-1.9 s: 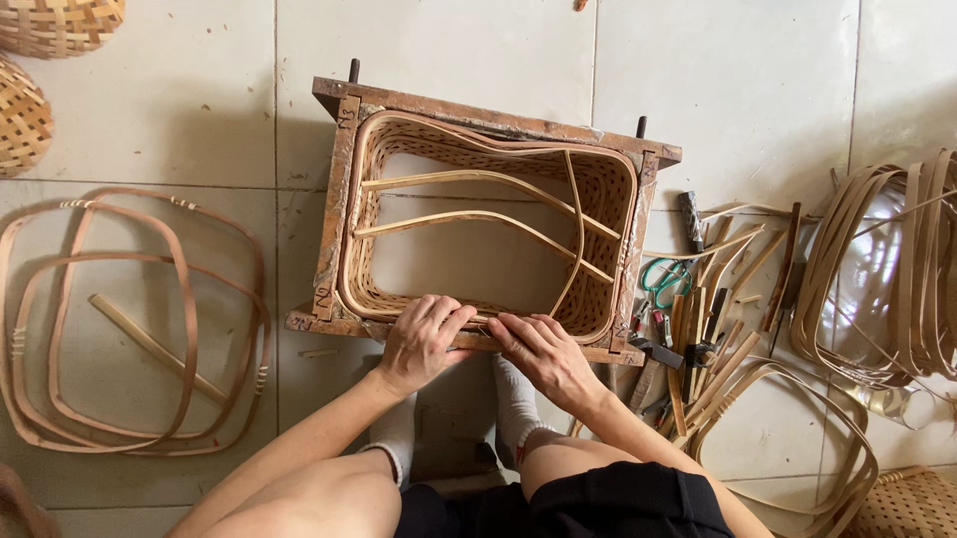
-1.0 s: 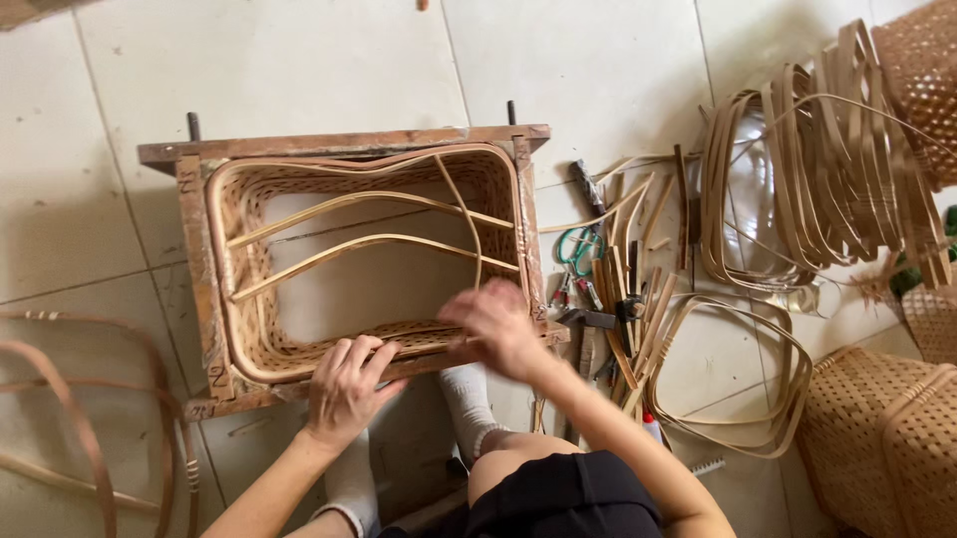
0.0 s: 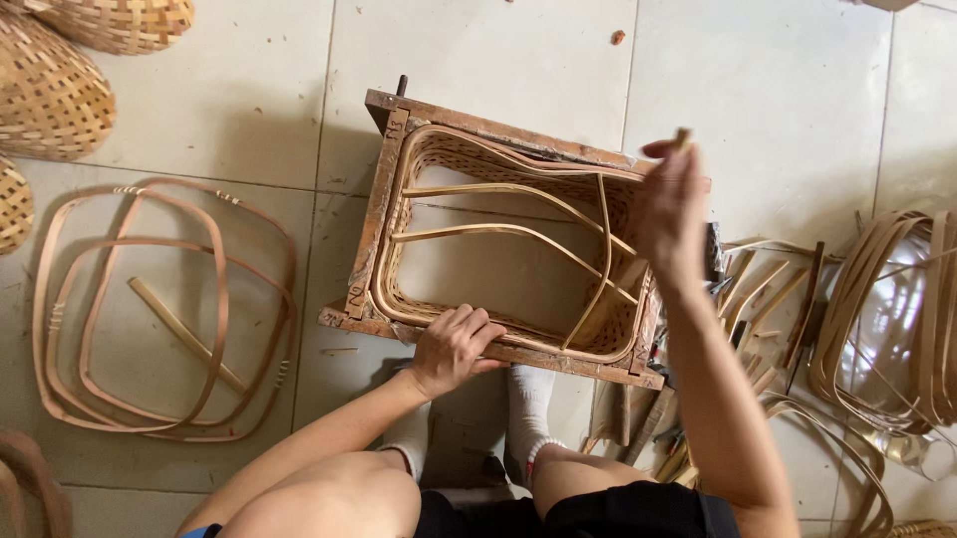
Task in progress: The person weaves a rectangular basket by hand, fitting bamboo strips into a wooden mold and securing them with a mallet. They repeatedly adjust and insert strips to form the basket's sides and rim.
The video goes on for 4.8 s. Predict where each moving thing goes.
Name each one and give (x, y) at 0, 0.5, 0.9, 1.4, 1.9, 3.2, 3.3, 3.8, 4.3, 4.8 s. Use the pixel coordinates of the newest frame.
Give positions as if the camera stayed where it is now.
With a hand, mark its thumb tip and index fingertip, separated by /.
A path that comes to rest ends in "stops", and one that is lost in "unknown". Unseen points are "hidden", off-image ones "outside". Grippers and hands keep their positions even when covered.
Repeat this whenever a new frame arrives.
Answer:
flat bamboo brace strip: (646, 247) (559, 278) (557, 279) (563, 276) (562, 269) (565, 258) stops
left hand: (499, 366)/(498, 329) (496, 367)/(491, 337) (500, 369)/(490, 339) (540, 171)/(539, 154) (528, 160)/(528, 152) (518, 161)/(518, 150) (521, 161)/(519, 149) (514, 153)/(518, 147) (520, 140)/(516, 145) (515, 163)/(514, 153)
right hand: (672, 155)/(639, 160) (585, 176)/(573, 186) (585, 181)/(573, 188) (571, 184)/(575, 192) (562, 185)/(567, 197) (542, 169)/(552, 120) (546, 170)/(553, 122) (539, 169)/(552, 124) (537, 158)/(551, 127) (649, 190)/(659, 167)

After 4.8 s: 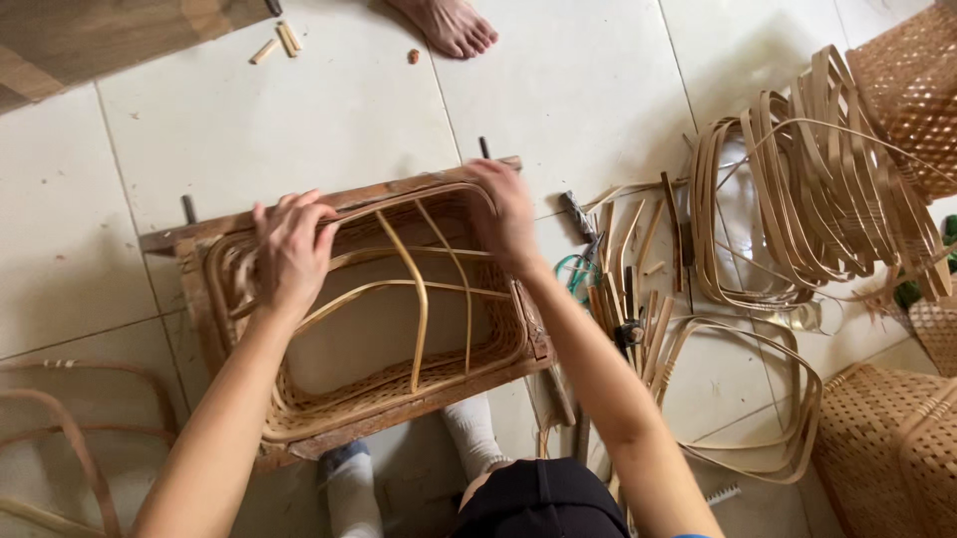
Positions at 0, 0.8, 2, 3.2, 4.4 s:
narrow bamboo brace strip: hidden (610, 212) (397, 297) (415, 208) hidden
left hand: (334, 219)/(328, 211) (338, 220)/(330, 211) (324, 208)/(316, 203) (338, 213)/(333, 209) (383, 272)/(379, 240)
right hand: (473, 197)/(471, 175) (607, 154)/(610, 157) (353, 224)/(364, 228) (417, 216)/(432, 204) (596, 243)/(600, 238)

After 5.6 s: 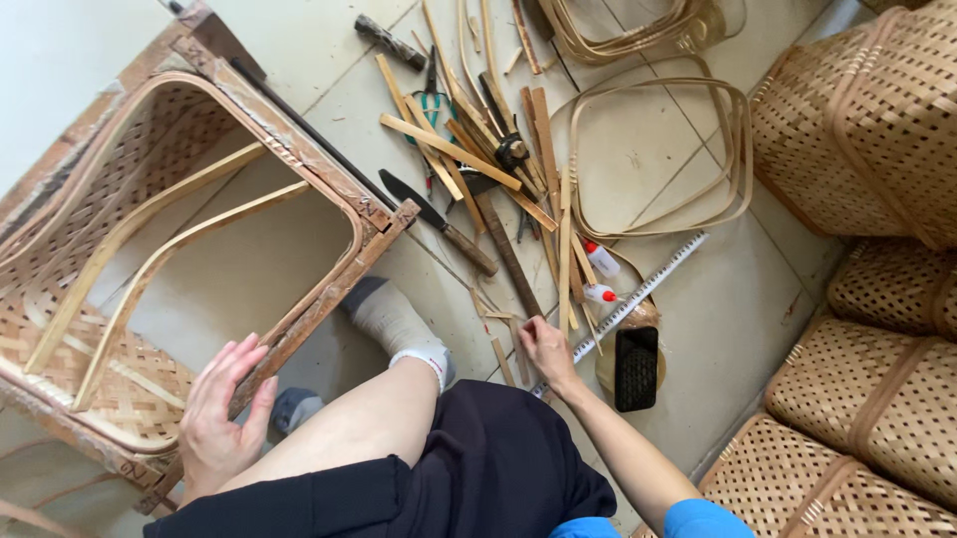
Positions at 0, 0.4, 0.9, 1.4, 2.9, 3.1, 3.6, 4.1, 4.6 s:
short bamboo shim: (522, 356) (525, 337) (299, 341) (239, 385) hidden hidden hidden hidden hidden
short pale bamboo shim: (502, 363) (502, 363) hidden hidden hidden (483, 367) (488, 365) (137, 305) (46, 295)
left hand: (272, 379)/(258, 350) (270, 378)/(263, 352) (267, 389)/(275, 370) (231, 413)/(226, 394) (240, 414)/(238, 397) (242, 404)/(239, 387) (245, 408)/(239, 383) (158, 348)/(171, 309) (64, 322)/(67, 306)
right hand: (521, 330)/(527, 329) (516, 324)/(522, 324) (316, 322)/(312, 302) (268, 365)/(249, 361) (387, 318)/(358, 307) (475, 349)/(485, 345) (481, 357)/(486, 349) (159, 225)/(163, 224) (91, 253)/(79, 244)

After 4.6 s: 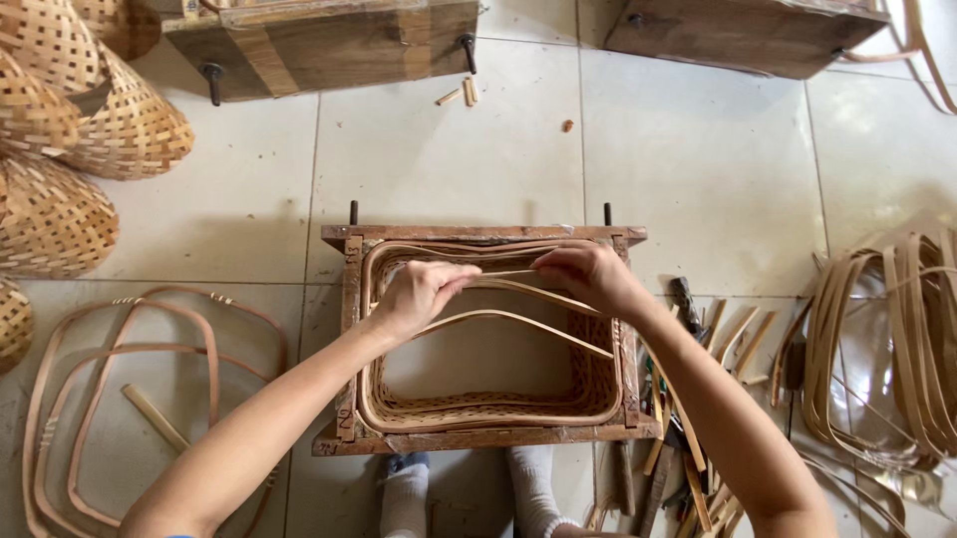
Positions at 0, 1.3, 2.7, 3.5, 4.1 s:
short pale bamboo shim: (505, 272) (492, 228) (534, 231) (479, 227) hidden
left hand: (469, 279)/(475, 273) (453, 232)/(451, 224) (510, 234)/(515, 228) (417, 232)/(431, 225) (583, 391)/(612, 362)
right hand: (542, 275)/(535, 264) (540, 236)/(528, 228) (549, 238)/(548, 232) (551, 241)/(523, 219) (705, 288)/(707, 283)

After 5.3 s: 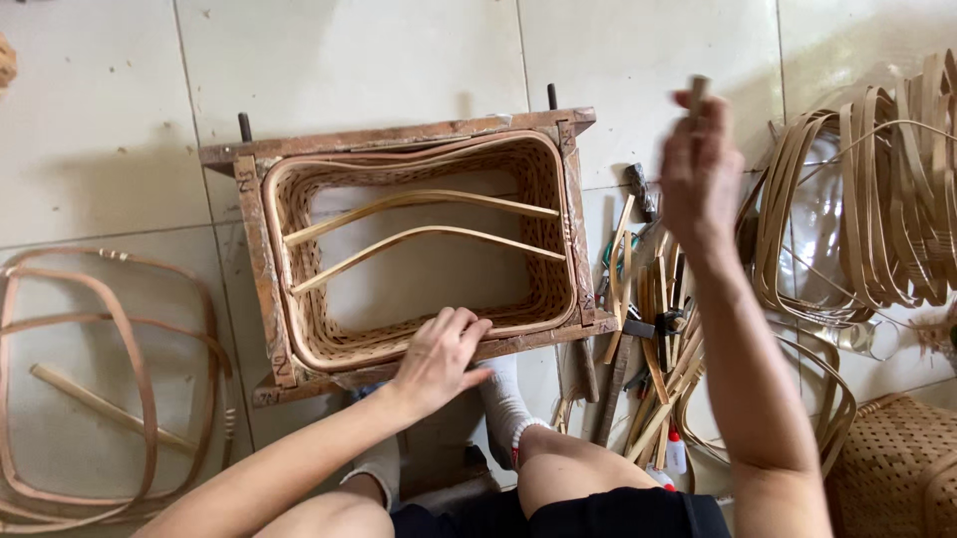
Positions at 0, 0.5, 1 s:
straight bamboo strip: (694, 149) (533, 254) (523, 258)
left hand: (492, 377)/(486, 324) (475, 370)/(477, 335) (490, 325)/(472, 279)
right hand: (689, 129)/(680, 116) (533, 147)/(526, 156) (516, 157)/(515, 166)

